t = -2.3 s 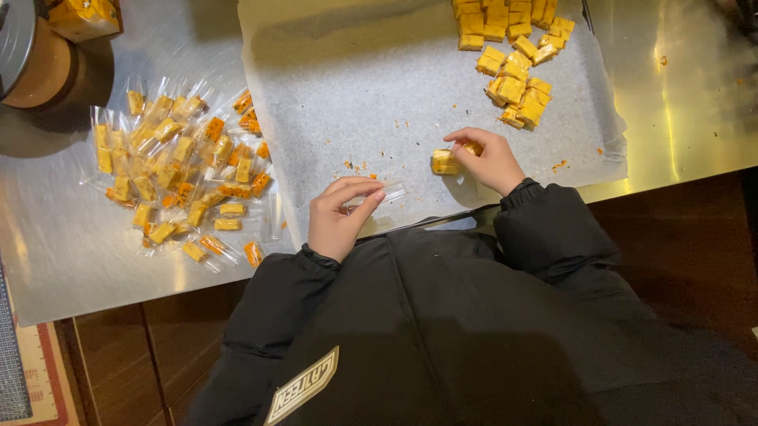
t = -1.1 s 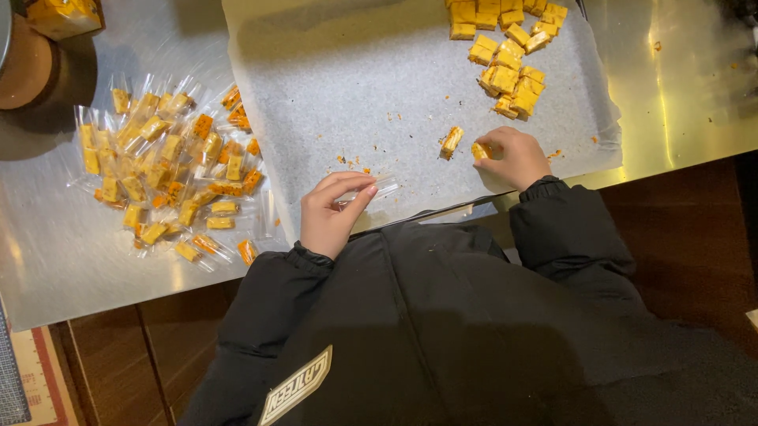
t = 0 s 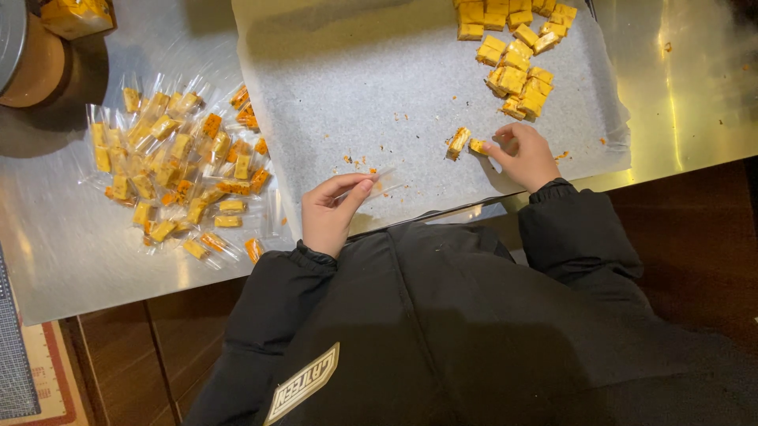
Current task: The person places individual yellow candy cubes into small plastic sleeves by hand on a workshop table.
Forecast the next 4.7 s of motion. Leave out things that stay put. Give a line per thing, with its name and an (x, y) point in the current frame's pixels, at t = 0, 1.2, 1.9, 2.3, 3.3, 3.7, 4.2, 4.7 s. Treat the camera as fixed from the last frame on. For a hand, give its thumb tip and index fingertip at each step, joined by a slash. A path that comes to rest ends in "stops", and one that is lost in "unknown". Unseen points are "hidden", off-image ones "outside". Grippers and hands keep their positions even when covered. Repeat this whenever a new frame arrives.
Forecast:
yellow candy piece: (478, 147) (412, 170) (411, 181) (402, 183) (209, 162) (153, 156) hidden hidden
clear plastic sleeve: (372, 185) (380, 185) (384, 187) (381, 190) (211, 163) (156, 155) hidden hidden
left hand: (372, 182)/(369, 173) (369, 185)/(371, 177) (375, 187)/(374, 178) (382, 192)/(381, 183) (386, 193)/(390, 183) (179, 151)/(176, 149) (270, 207)/(250, 214) (262, 209)/(255, 210)
right hand: (486, 148)/(496, 138) (418, 173)/(411, 156) (420, 183)/(412, 174) (414, 185)/(402, 173) (395, 200)/(386, 172) (427, 143)/(429, 151) (439, 146)/(438, 142) (439, 145)/(438, 139)

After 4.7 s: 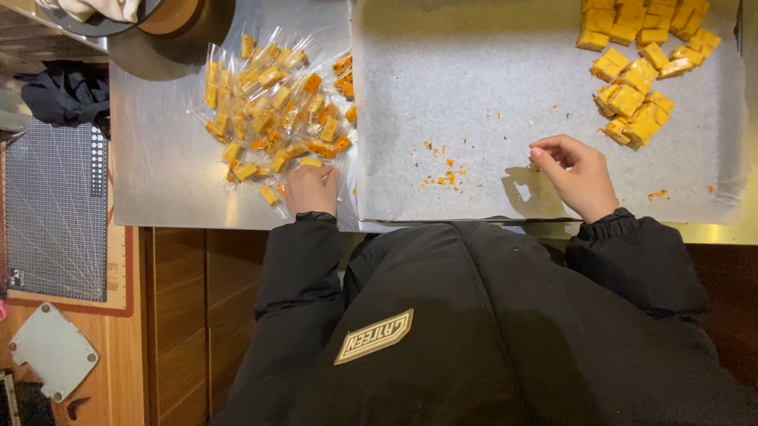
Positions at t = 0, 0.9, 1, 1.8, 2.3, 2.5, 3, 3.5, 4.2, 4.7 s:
yellow candy piece: (562, 147) (562, 147) (562, 147) (562, 147) (562, 147) (562, 147) (536, 154) (538, 156) (532, 159) (539, 157)
yellow candy piece: hidden hidden hidden (565, 145) (565, 145) (565, 145) (532, 148) stops
clear plastic sleeve: hidden (497, 161) (500, 165) (500, 180) (506, 174) (486, 164) (492, 163) (490, 164) (484, 164) (505, 167)
left hand: (337, 174)/(331, 174) (480, 175)/(473, 160) (483, 179)/(479, 161) (489, 190)/(497, 170) (477, 181)/(480, 167) (467, 171)/(465, 160) (469, 174)/(469, 161) (467, 174)/(467, 164) (466, 173)/(464, 163) (498, 179)/(484, 163)
right hand: (533, 152)/(533, 146) (508, 167)/(503, 157) (509, 174)/(510, 166) (481, 200)/(471, 188) (499, 190)/(492, 181) (538, 165)/(573, 123) (520, 171)/(540, 148) (523, 174)/(541, 155) (533, 152)/(535, 172) (529, 174)/(537, 147)

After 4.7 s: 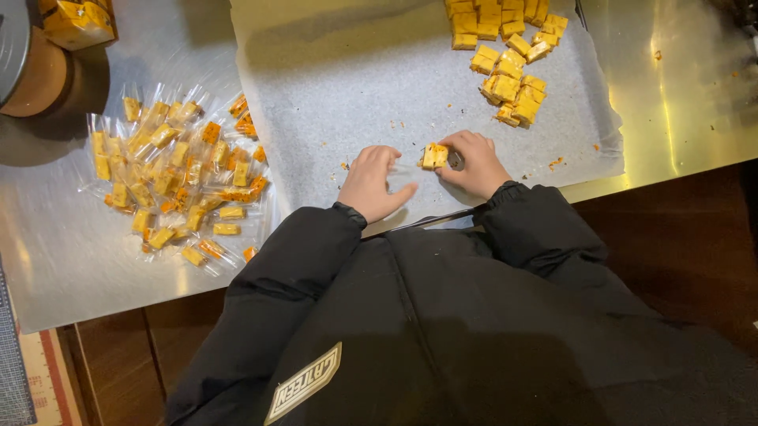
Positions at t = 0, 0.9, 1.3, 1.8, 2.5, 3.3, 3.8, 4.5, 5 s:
yellow candy piece: (441, 156) (411, 160) (415, 160) (429, 148) (418, 160) (433, 156) stops
yellow candy piece: (429, 155) (393, 165) (389, 166) (369, 162) (364, 157) (359, 152) stops
clear plastic sleeve: (400, 169) (400, 169) (400, 169) (400, 169) (400, 169) (335, 169) (362, 173) (379, 177) (379, 181)
left hand: (411, 185)/(393, 173) (393, 182)/(368, 176) (390, 183)/(364, 179) (372, 180)/(344, 177) (375, 170)/(382, 169) (350, 170)/(328, 167) (353, 176)/(359, 177) (377, 183)/(383, 175) (380, 190)/(387, 180)
right hand: (440, 172)/(440, 146) (412, 179)/(408, 149) (416, 178)/(413, 149) (433, 168)/(428, 126) (416, 178)/(418, 156) (446, 167)/(444, 148) (433, 150)/(426, 139) (400, 187)/(400, 165) (403, 185)/(397, 164)

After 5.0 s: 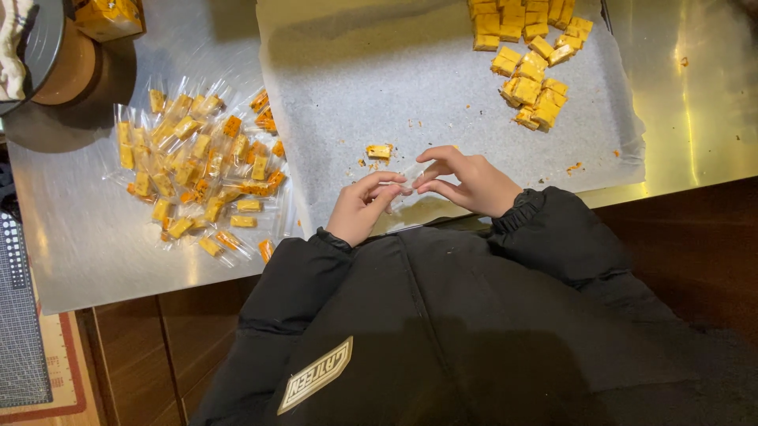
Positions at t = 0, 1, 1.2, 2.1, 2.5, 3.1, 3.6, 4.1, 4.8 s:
yellow candy piece: (452, 157) (452, 157) (452, 157) (443, 159) (438, 170) (446, 185) (440, 178) (425, 168) (399, 176)
clear plastic sleeve: (409, 179) (411, 192) (387, 187) (405, 184) (403, 187) (406, 192) (406, 188) (398, 184) (380, 174)
left hand: (399, 188)/(406, 179) (400, 197)/(405, 182) (385, 183)/(390, 168) (394, 192)/(400, 175) (396, 192)/(400, 177) (402, 199)/(404, 189) (402, 197)/(405, 189) (399, 192)/(402, 189) (389, 171)/(377, 152)
right hand: (422, 185)/(418, 163) (428, 191)/(410, 144) (473, 161)/(450, 139) (449, 164)/(444, 141) (438, 185)/(444, 161) (446, 198)/(448, 177) (443, 188)/(442, 168) (431, 178)/(430, 158) (401, 190)/(406, 172)

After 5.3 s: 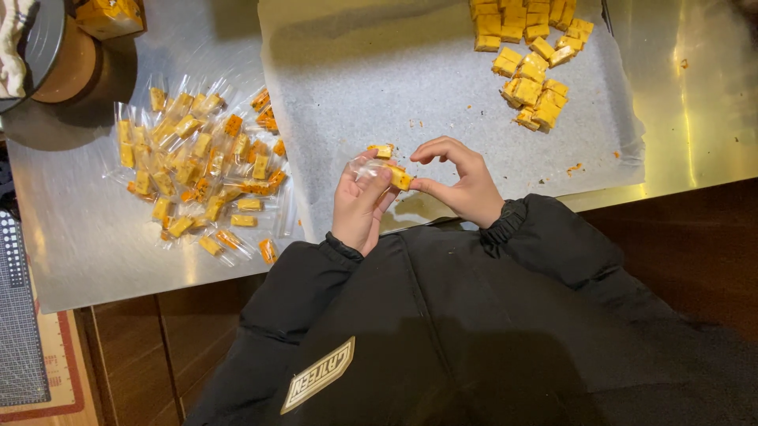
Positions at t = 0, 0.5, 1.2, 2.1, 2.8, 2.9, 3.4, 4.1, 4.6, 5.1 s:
yellow candy piece: (398, 178) (393, 178) (338, 169) hidden hidden hidden hidden hidden hidden hidden
clear plastic sleeve: (377, 172) (379, 167) (334, 167) hidden hidden hidden hidden hidden hidden hidden
clear plastic sleeve: hidden hidden hidden hidden hidden (289, 215) (402, 168) (397, 178) (398, 189) (349, 165)
left hand: (386, 170)/(375, 154) (401, 177)/(387, 162) (365, 174)/(350, 170) (239, 212)/(222, 201) (273, 221)/(269, 222) (291, 200)/(290, 201) (386, 180)/(381, 170) (387, 184)/(381, 174) (400, 195)/(398, 179) (353, 164)/(345, 157)
right hand: (408, 184)/(414, 160) (405, 186)/(404, 161) (400, 183)/(393, 170) (456, 157)/(452, 150) (453, 157)/(448, 145) (443, 157)/(437, 146) (422, 167)/(420, 158) (417, 181)/(415, 176) (398, 204)/(385, 191) (390, 162)/(393, 136)

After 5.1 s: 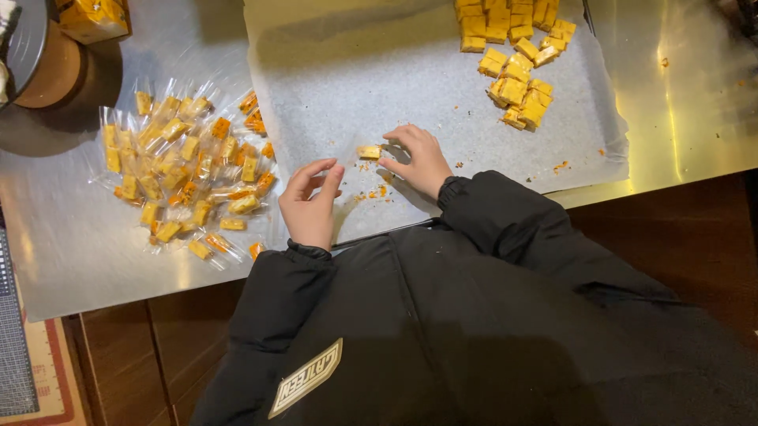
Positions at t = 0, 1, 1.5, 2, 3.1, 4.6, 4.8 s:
yellow candy piece: (370, 151) (415, 157) (417, 169) (413, 179) (380, 188) hidden hidden
clear plastic sleeve: (338, 169) (381, 173) (384, 182) (385, 192) (360, 177) hidden hidden
left hand: (342, 168)/(333, 161) (367, 183)/(364, 171) (370, 189)/(368, 176) (375, 197)/(379, 180) (368, 175)/(353, 161) (213, 183)/(193, 186) (205, 179)/(187, 185)
right hand: (380, 165)/(382, 139) (424, 162)/(421, 142) (424, 168)/(417, 158) (422, 179)/(415, 170) (384, 206)/(392, 187) (438, 145)/(432, 144) (440, 152)/(432, 147)

